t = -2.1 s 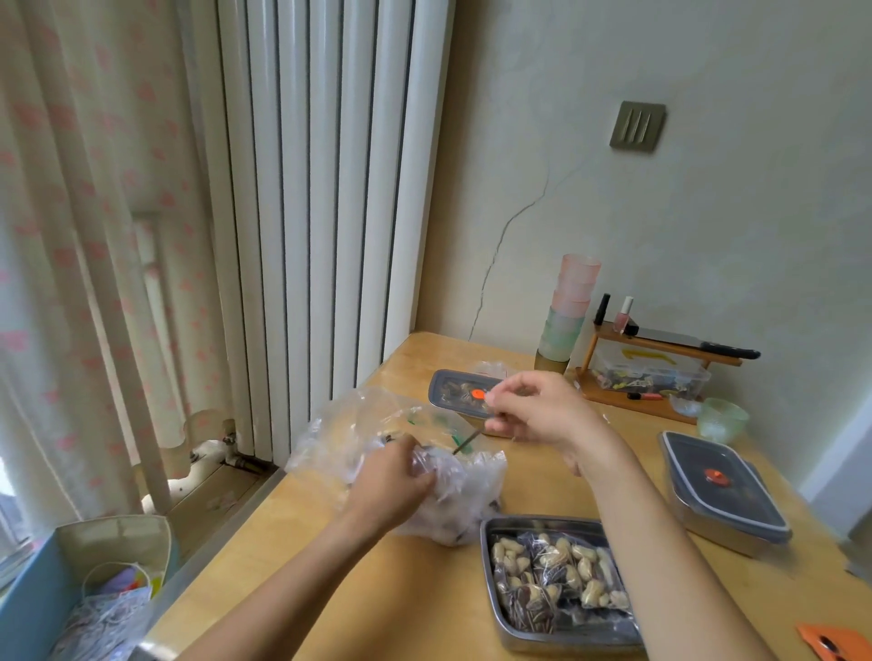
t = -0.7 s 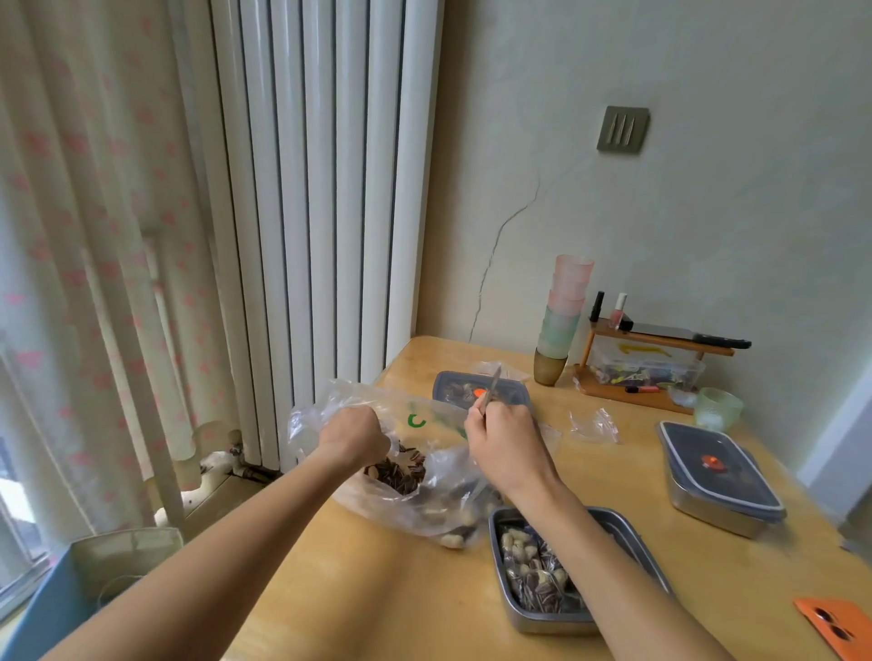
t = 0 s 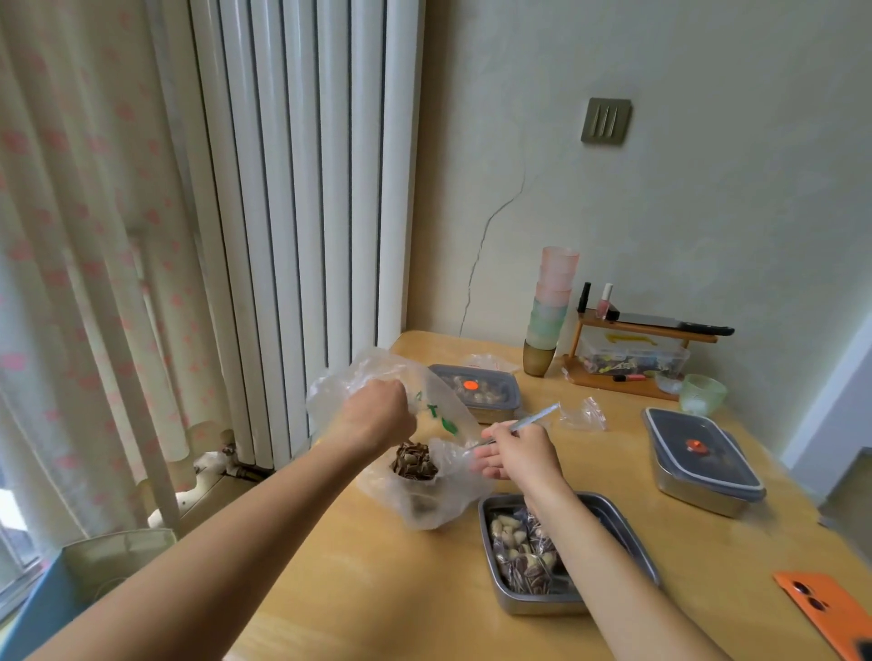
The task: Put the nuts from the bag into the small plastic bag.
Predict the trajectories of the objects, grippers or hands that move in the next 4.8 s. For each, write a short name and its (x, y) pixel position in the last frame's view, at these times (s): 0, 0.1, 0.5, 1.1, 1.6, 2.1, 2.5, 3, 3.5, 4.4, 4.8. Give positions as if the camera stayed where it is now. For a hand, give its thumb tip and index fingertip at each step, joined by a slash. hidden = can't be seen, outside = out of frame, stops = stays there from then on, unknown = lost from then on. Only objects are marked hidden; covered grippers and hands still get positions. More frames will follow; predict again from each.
large clear plastic bag of nuts: (406, 447) (400, 450) (393, 456) (389, 466) (391, 460) (389, 465) stops
metal spoon: (493, 438) (495, 439) (482, 429) (487, 416) (488, 410) (484, 414) (484, 410) (481, 416) (460, 401) (430, 412) (430, 403)
left hand: (394, 407)/(393, 414) (373, 419)/(377, 421) (384, 450)/(382, 413) (404, 465)/(387, 423) (399, 447)/(394, 392) (395, 462)/(402, 446) (400, 460)/(380, 459) (405, 471)/(390, 463) (403, 449)/(397, 453) (407, 452)/(394, 445) (403, 457)/(405, 451)
right hand: (499, 431)/(485, 437) (501, 435)/(486, 441) (498, 417)/(482, 428) (505, 401)/(488, 413) (504, 394)/(486, 406) (498, 397)/(482, 409) (497, 393)/(483, 406) (495, 398)/(480, 410) (468, 378)/(461, 399) (429, 393)/(428, 403) (437, 384)/(435, 393)

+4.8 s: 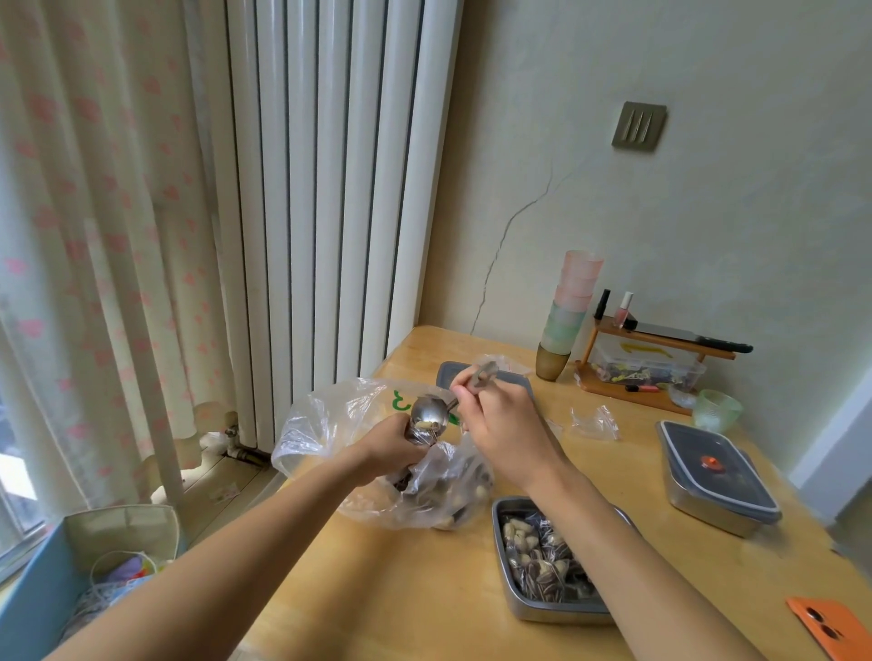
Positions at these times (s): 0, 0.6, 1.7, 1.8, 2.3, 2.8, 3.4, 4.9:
large clear plastic bag of nuts: (398, 461) (399, 460) (400, 455) (403, 457) (409, 464) (404, 465) (396, 466) (434, 451)
metal spoon: (452, 401) (464, 392) (495, 413) (499, 412) (502, 415) (498, 426) (499, 431) (512, 442)
small clear zip bag: (407, 466) (403, 466) hidden hidden (371, 487) (372, 467) hidden (408, 459)
left hand: (417, 453)/(419, 447) (438, 436)/(423, 407) (377, 435)/(388, 433) (381, 435)/(383, 440) (394, 471)/(398, 455) (400, 467)/(401, 439) (360, 493)/(358, 472) (430, 422)/(432, 430)
right hand: (461, 383)/(458, 391) (481, 374)/(473, 390) (496, 386)/(497, 412) (502, 390)/(502, 410) (497, 393)/(509, 432) (493, 399)/(498, 435) (492, 404)/(502, 444) (524, 425)/(505, 438)

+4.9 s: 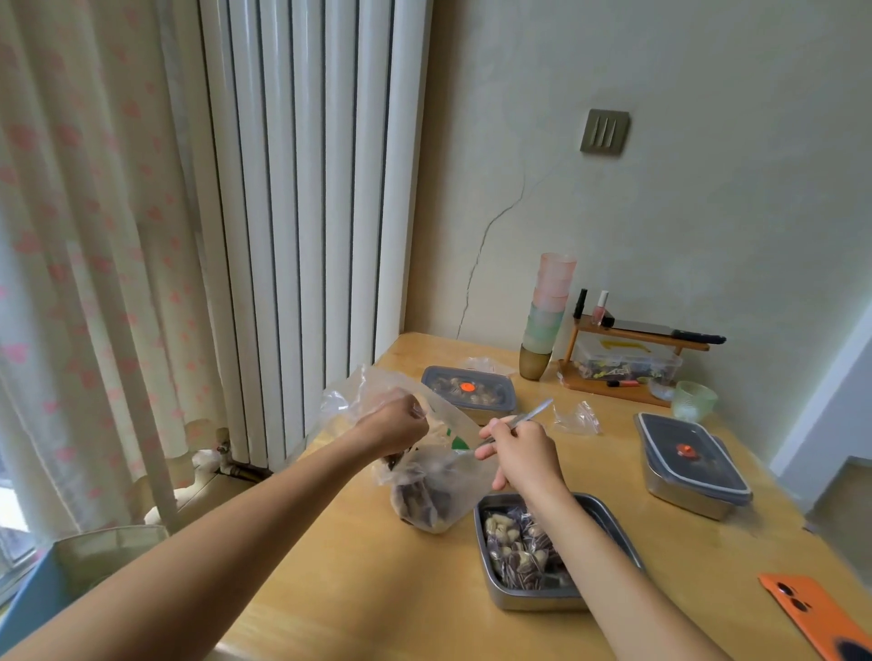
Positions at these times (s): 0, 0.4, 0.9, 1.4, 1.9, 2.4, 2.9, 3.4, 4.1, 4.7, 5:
large clear plastic bag of nuts: (416, 452) (388, 469) (388, 463) (384, 467) (385, 465) (383, 465) (385, 462) (384, 460) (386, 460) (378, 469) (370, 469)
metal spoon: (490, 439) (492, 445) (486, 416) (483, 404) (481, 401) (443, 402) (428, 404) (430, 388) (447, 405) (457, 426) (449, 427)
small clear zip bag: (391, 461) (345, 491) (385, 453) (384, 458) (387, 454) (400, 452) (400, 451) (397, 443) (382, 438) (354, 479) (346, 486)
left hand: (412, 424)/(413, 431) (364, 471)/(359, 477) (390, 437)/(391, 405) (392, 458)/(376, 412) (387, 439)/(391, 406) (415, 427)/(394, 415) (426, 424)/(400, 407) (419, 431)/(395, 400) (394, 404)/(386, 399) (373, 441)/(376, 461) (348, 477)/(380, 485)
right hand: (501, 422)/(483, 436) (505, 428)/(490, 442) (513, 399)/(493, 411) (507, 384)/(484, 398) (506, 378)/(483, 392) (452, 380)/(445, 400) (431, 390)/(429, 396) (443, 376)/(440, 385) (457, 385)/(453, 397) (455, 393)/(453, 418) (457, 394)/(451, 420)

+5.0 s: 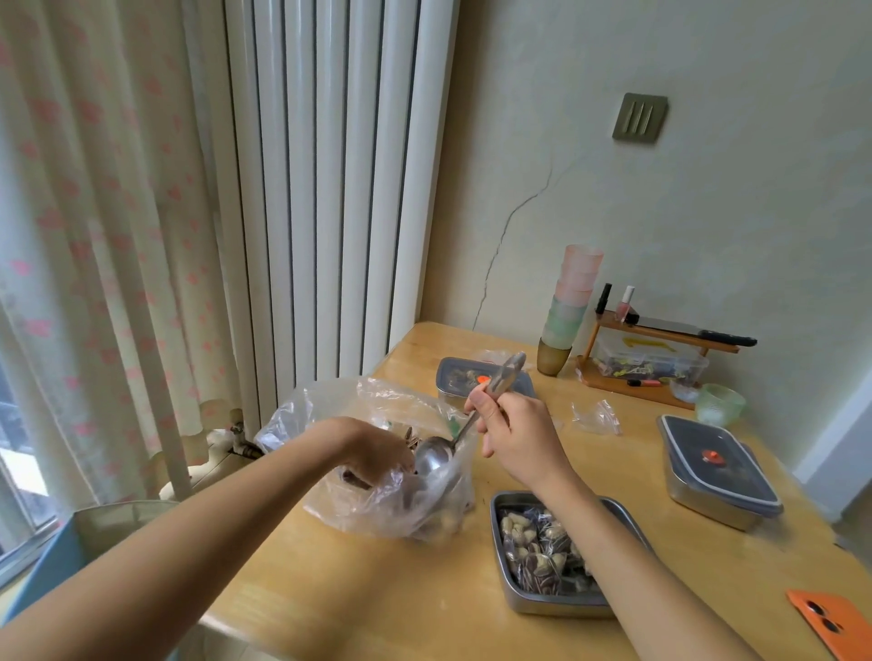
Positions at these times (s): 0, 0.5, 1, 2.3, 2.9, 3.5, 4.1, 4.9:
large clear plastic bag of nuts: (384, 461) (384, 455) (413, 430) (400, 457) (397, 449) stops
metal spoon: (469, 423) (464, 423) (498, 425) (504, 403) (458, 398) (455, 386) (451, 397) (448, 401)
small clear zip bag: (360, 477) (394, 456) (430, 434) (407, 441) (420, 446) (423, 435) stops
left hand: (362, 467)/(393, 477) (386, 464)/(402, 471) (429, 448)/(427, 444) (412, 434)/(403, 397) (445, 451)/(410, 399) (443, 441)/(434, 413) (448, 446)/(406, 380) (441, 446)/(407, 386)
right hand: (478, 388)/(470, 415) (472, 391)/(464, 417) (505, 399)/(491, 425) (537, 373)/(515, 396) (457, 379)/(460, 392) (472, 369)/(469, 383) (468, 376)/(466, 389) (464, 384)/(460, 392)

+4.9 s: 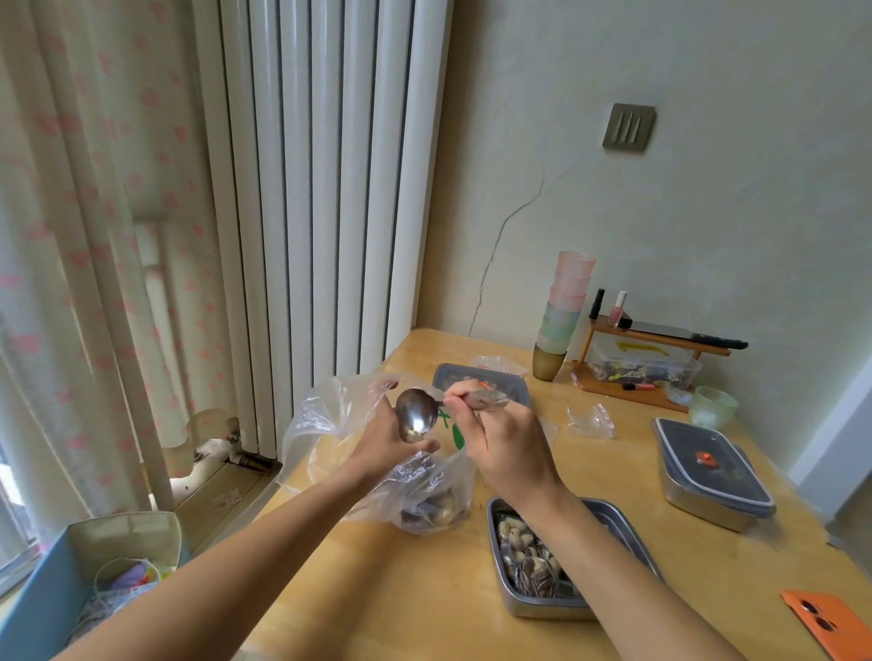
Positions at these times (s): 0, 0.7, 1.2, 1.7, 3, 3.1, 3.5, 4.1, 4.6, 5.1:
metal spoon: (444, 406) (477, 410) (485, 429) (469, 417) (471, 415) (469, 416) hidden hidden hidden hidden
left hand: (438, 452)/(404, 392) (409, 447)/(407, 444) (417, 451)/(407, 396) (422, 463)/(414, 398) (422, 445)/(419, 441) (424, 447)/(420, 446) (429, 442)/(407, 445) (399, 427)/(417, 443) (412, 446)/(405, 445) (426, 444)/(402, 447)
right hand: (460, 390)/(456, 397) (492, 383)/(484, 408) (464, 426)/(455, 457) (429, 436)/(411, 437) (434, 436)/(431, 442) (438, 436)/(432, 442) (455, 436)/(438, 427) (442, 443)/(421, 426) (444, 439)/(439, 451) (443, 435)/(443, 444)

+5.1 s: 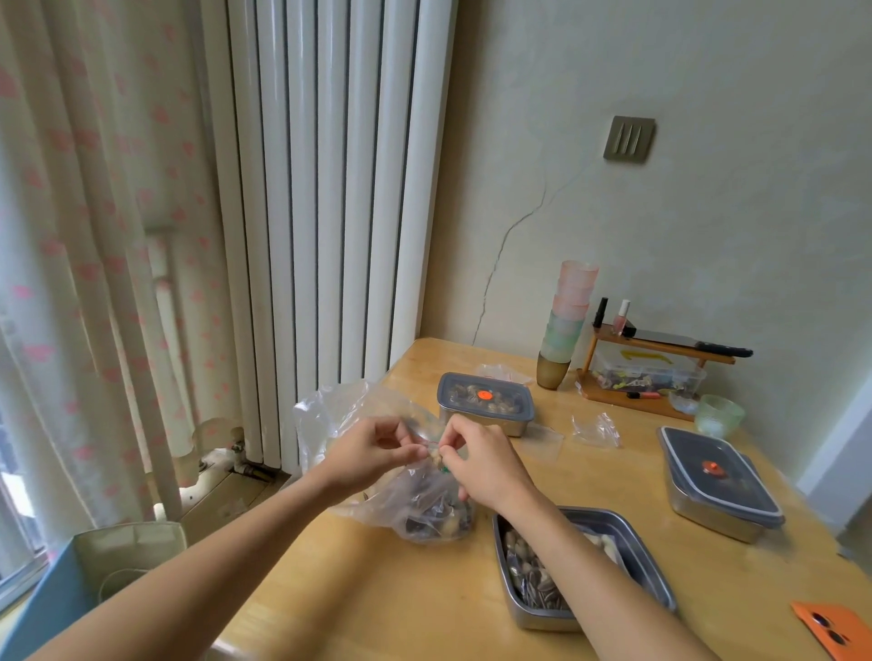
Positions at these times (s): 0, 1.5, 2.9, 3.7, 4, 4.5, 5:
small clear zip bag: (425, 461) (416, 467) (416, 464) (468, 442) (470, 435) stops
left hand: (432, 453)/(408, 457) (414, 441)/(411, 435) (430, 441)/(417, 423) (479, 426)/(483, 433) (477, 415)/(488, 420) (472, 408)/(482, 414) (469, 409)/(480, 415)
right hand: (448, 444)/(449, 454) (443, 450)/(430, 449) (423, 451)/(424, 449) (487, 417)/(483, 423) (487, 410)/(486, 412) stops

